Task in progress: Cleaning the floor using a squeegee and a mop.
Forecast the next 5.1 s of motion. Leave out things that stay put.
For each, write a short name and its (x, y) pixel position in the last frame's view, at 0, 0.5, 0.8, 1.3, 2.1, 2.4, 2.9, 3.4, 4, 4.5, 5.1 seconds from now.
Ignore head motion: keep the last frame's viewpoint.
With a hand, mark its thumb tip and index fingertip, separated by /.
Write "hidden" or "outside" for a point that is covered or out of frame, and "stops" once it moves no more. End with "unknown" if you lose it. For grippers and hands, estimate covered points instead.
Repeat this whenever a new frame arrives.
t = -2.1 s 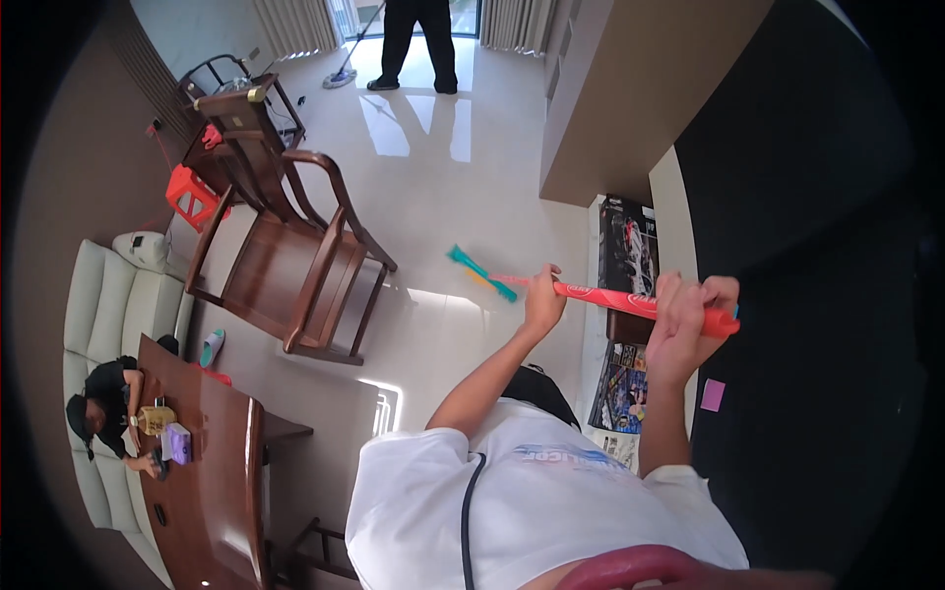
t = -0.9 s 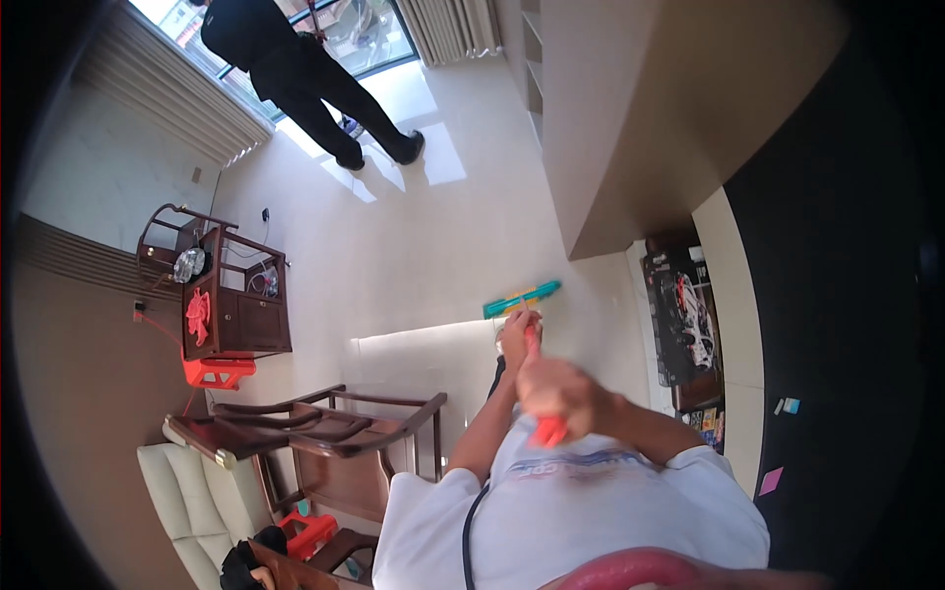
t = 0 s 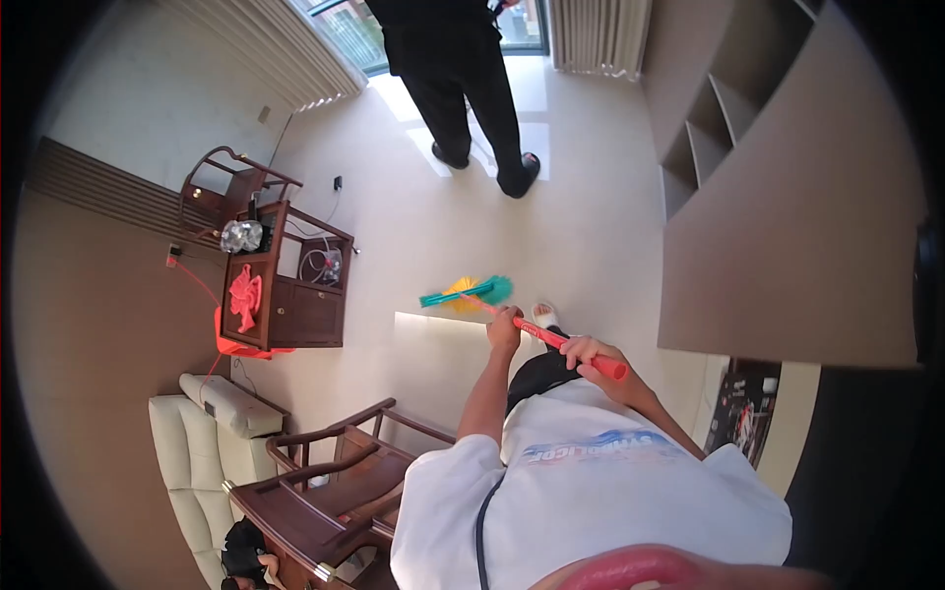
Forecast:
red-handled broom with teal and yellow head: (527, 326) (496, 217) (461, 237) (342, 151) (321, 113) (313, 92) (294, 76) (282, 84) (243, 77) (219, 83) (202, 105)
left hand: (515, 317)/(516, 314) (497, 236)/(500, 229) (467, 242)/(468, 238) (376, 165)/(372, 163) (343, 134)/(342, 128) (342, 109)/(340, 109) (316, 89)/(314, 85) (301, 83)/(300, 82) (254, 81)/(252, 79) (232, 82)/(231, 84) (210, 108)/(209, 110)
right hand: (579, 368)/(589, 367) (509, 201)/(521, 191) (491, 255)/(488, 247) (308, 126)/(317, 126) (302, 94)/(302, 92) (288, 64)/(291, 65) (281, 50)/(283, 52) (285, 71)/(286, 70) (236, 68)/(240, 69) (207, 75)/(212, 74) (191, 101)/(192, 100)

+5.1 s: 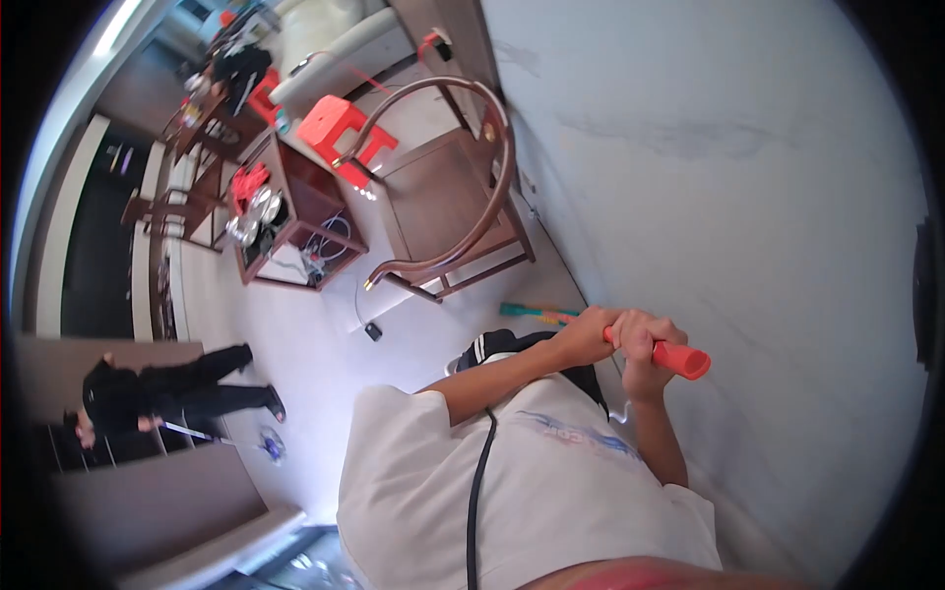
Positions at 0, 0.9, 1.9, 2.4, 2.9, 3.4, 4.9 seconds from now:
red-handled broom with teal and yellow head: (610, 335) (376, 414) (301, 454) (244, 450) (245, 466) (231, 481) (218, 474)
left hand: (626, 338)/(627, 331) (398, 389)/(392, 382) (310, 450)/(296, 444) outside unknown
right hand: (636, 326)/(639, 336) (348, 454)/(357, 447) (322, 440)/(324, 436) (242, 442)/(244, 434) (210, 431)/(215, 427) (192, 462)/(195, 459) (184, 462)/(186, 457)

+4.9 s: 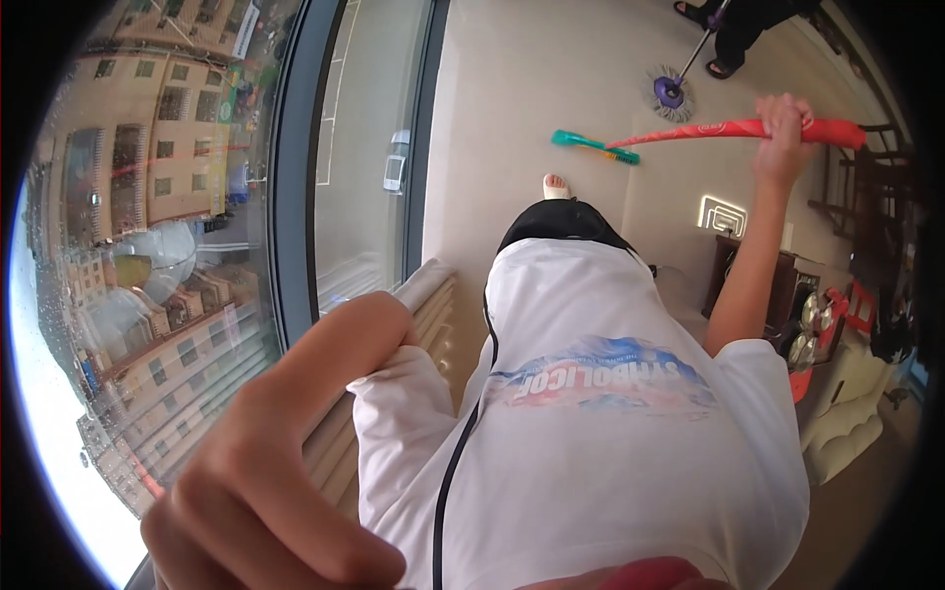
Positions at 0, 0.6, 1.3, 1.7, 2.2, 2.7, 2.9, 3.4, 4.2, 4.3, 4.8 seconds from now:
red-handled broom with teal and yellow head: (697, 130) (635, 211) (676, 136) (654, 120) (696, 47) outside outside outside outside outside outside
left hand: outside (633, 214)/(640, 193) (655, 145)/(663, 132) (641, 136)/(644, 126) (689, 82)/(688, 74) (656, 39)/(663, 30) (630, 20)/(635, 12) outside (703, 5)/(704, 4) (719, 2)/(721, 1) outside
right hand: (783, 96)/(788, 126) (678, 242)/(684, 260) (731, 141)/(736, 167) (668, 147)/(692, 154) (782, 36)/(773, 55) outside outside unknown

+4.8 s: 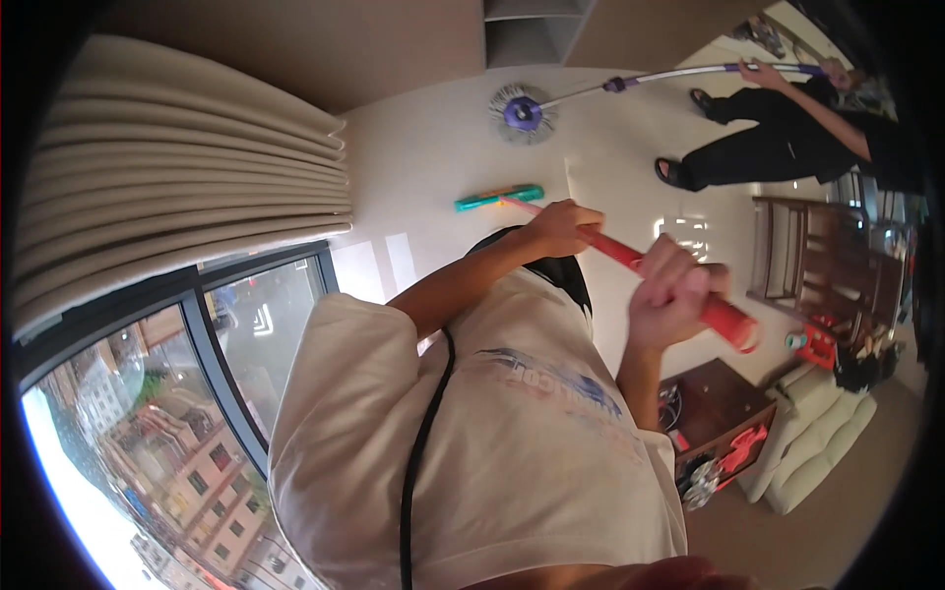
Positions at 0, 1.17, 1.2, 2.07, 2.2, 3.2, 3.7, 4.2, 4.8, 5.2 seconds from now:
red-handled broom with teal and yellow head: (596, 240) (699, 232) (687, 224) (611, 369) (593, 426) (582, 446) (596, 456) (616, 309) (653, 293) (706, 329)
left hand: (586, 238)/(590, 233) (671, 232)/(672, 230) (662, 222)/(663, 219) (586, 344)/(593, 347) (573, 395)/(575, 397) (570, 414)/(570, 410) (578, 435)/(578, 429) (608, 303)/(608, 302) (629, 288)/(637, 283) (673, 317)/(675, 312)
right hand: (702, 275)/(688, 294) (760, 272)/(760, 289) (735, 266)/(739, 282) (643, 457)/(621, 468) (622, 512)/(597, 513) (600, 508)/(587, 510) (618, 546)/(603, 542) (603, 346)/(597, 350) (690, 344)/(666, 350) (758, 405)/(734, 405)

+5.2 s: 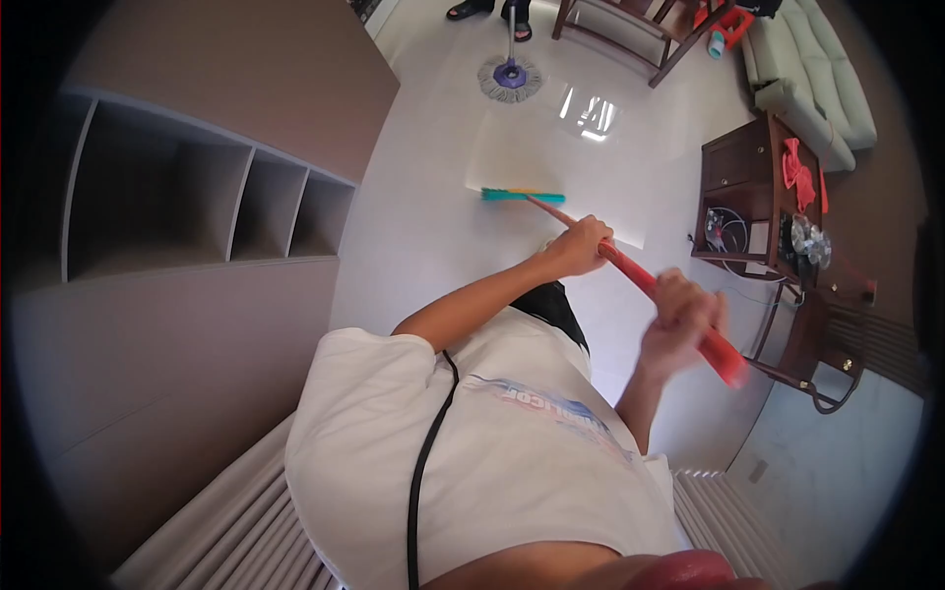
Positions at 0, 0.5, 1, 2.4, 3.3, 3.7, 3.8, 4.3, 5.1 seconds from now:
red-handled broom with teal and yellow head: (614, 257) (615, 178) (634, 168) (475, 139) (624, 166) (563, 88) (562, 70) (570, 13) outside
left hand: (604, 252)/(600, 248) (607, 173)/(601, 164) (615, 173)/(607, 173) (467, 148)/(463, 143) (591, 181)/(582, 180) (552, 112)/(545, 113) (558, 98)/(551, 100) (566, 49)/(557, 48) (536, 22)/(534, 20)
right hand: (701, 296)/(680, 323) (630, 204)/(628, 212) (680, 159)/(680, 180) (517, 134)/(520, 145) (691, 142)/(692, 166) (590, 46)/(594, 60) (603, 18)/(610, 33) outside outside

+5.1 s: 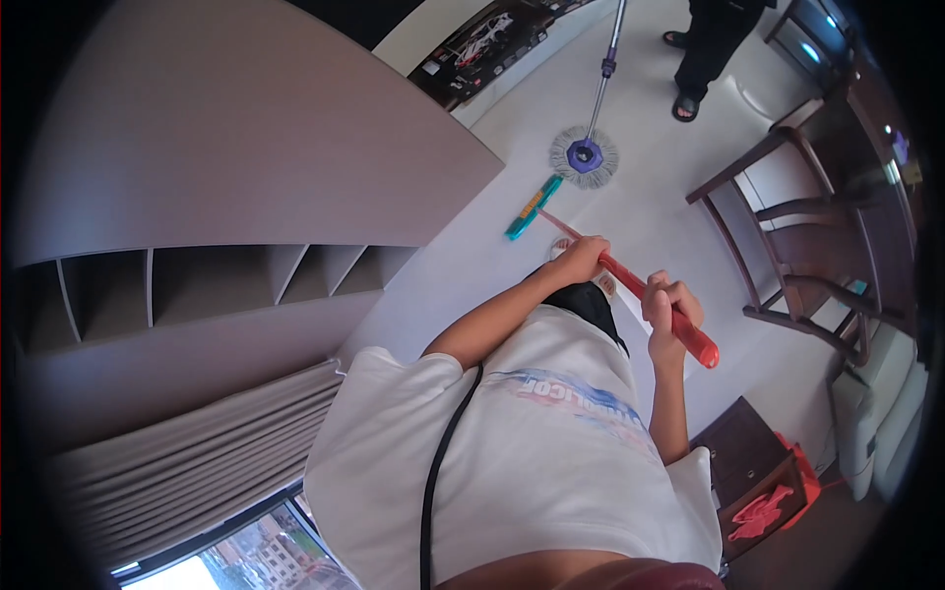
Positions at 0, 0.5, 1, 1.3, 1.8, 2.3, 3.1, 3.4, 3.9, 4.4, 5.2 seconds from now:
red-handled broom with teal and yellow head: (611, 265) (621, 175) (539, 69) (549, 84) (600, 137) (573, 119) (560, 167) (626, 238) (662, 330) (649, 282) (570, 143)
left hand: (602, 263)/(602, 260) (618, 191)/(620, 186) (558, 89)/(558, 79) (566, 104)/(566, 96) (611, 175)/(619, 175) (581, 139)/(585, 138) (565, 171)/(563, 165) (619, 246)/(617, 241) (650, 325)/(637, 319) (641, 284)/(639, 278) (581, 170)/(576, 172)
right hand: (657, 286)/(663, 311) (684, 157)/(689, 188) (559, 38)/(577, 64) (586, 38)/(596, 70) (632, 62)/(636, 94) (594, 87)/(594, 110) (578, 187)/(577, 198) (683, 280)/(667, 300) (725, 412)/(693, 424) (653, 333)/(640, 344) (589, 96)/(599, 128)

